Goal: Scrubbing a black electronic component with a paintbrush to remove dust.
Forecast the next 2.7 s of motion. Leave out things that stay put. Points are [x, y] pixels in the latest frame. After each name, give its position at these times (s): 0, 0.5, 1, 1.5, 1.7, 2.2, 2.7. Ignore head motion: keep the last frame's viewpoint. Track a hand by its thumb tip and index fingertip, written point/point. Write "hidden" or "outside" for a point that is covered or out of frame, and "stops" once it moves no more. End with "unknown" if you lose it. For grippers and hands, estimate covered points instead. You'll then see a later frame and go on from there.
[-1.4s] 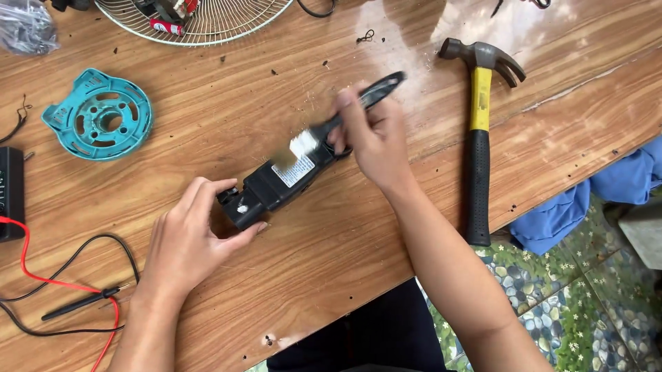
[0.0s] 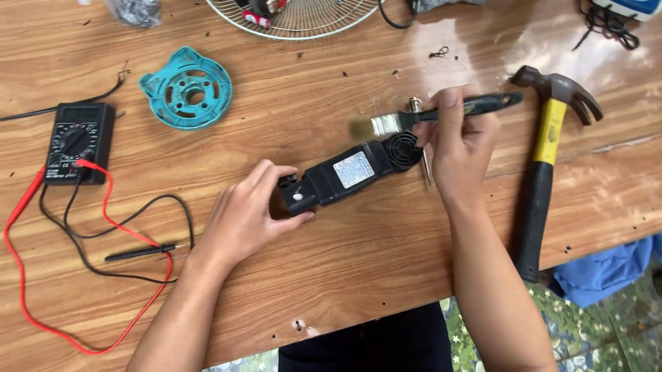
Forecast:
black-handled paintbrush: [432, 115] [412, 122] [168, 207] [143, 248] [147, 287] outside outside
left hand: [305, 220]/[297, 171] [299, 216]/[293, 165] [336, 269]/[306, 258] outside outside outside outside
right hand: [449, 90]/[419, 112] [428, 112]/[411, 118] [183, 227]/[161, 249] [189, 256]/[157, 281] [196, 292]/[165, 317] outside outside

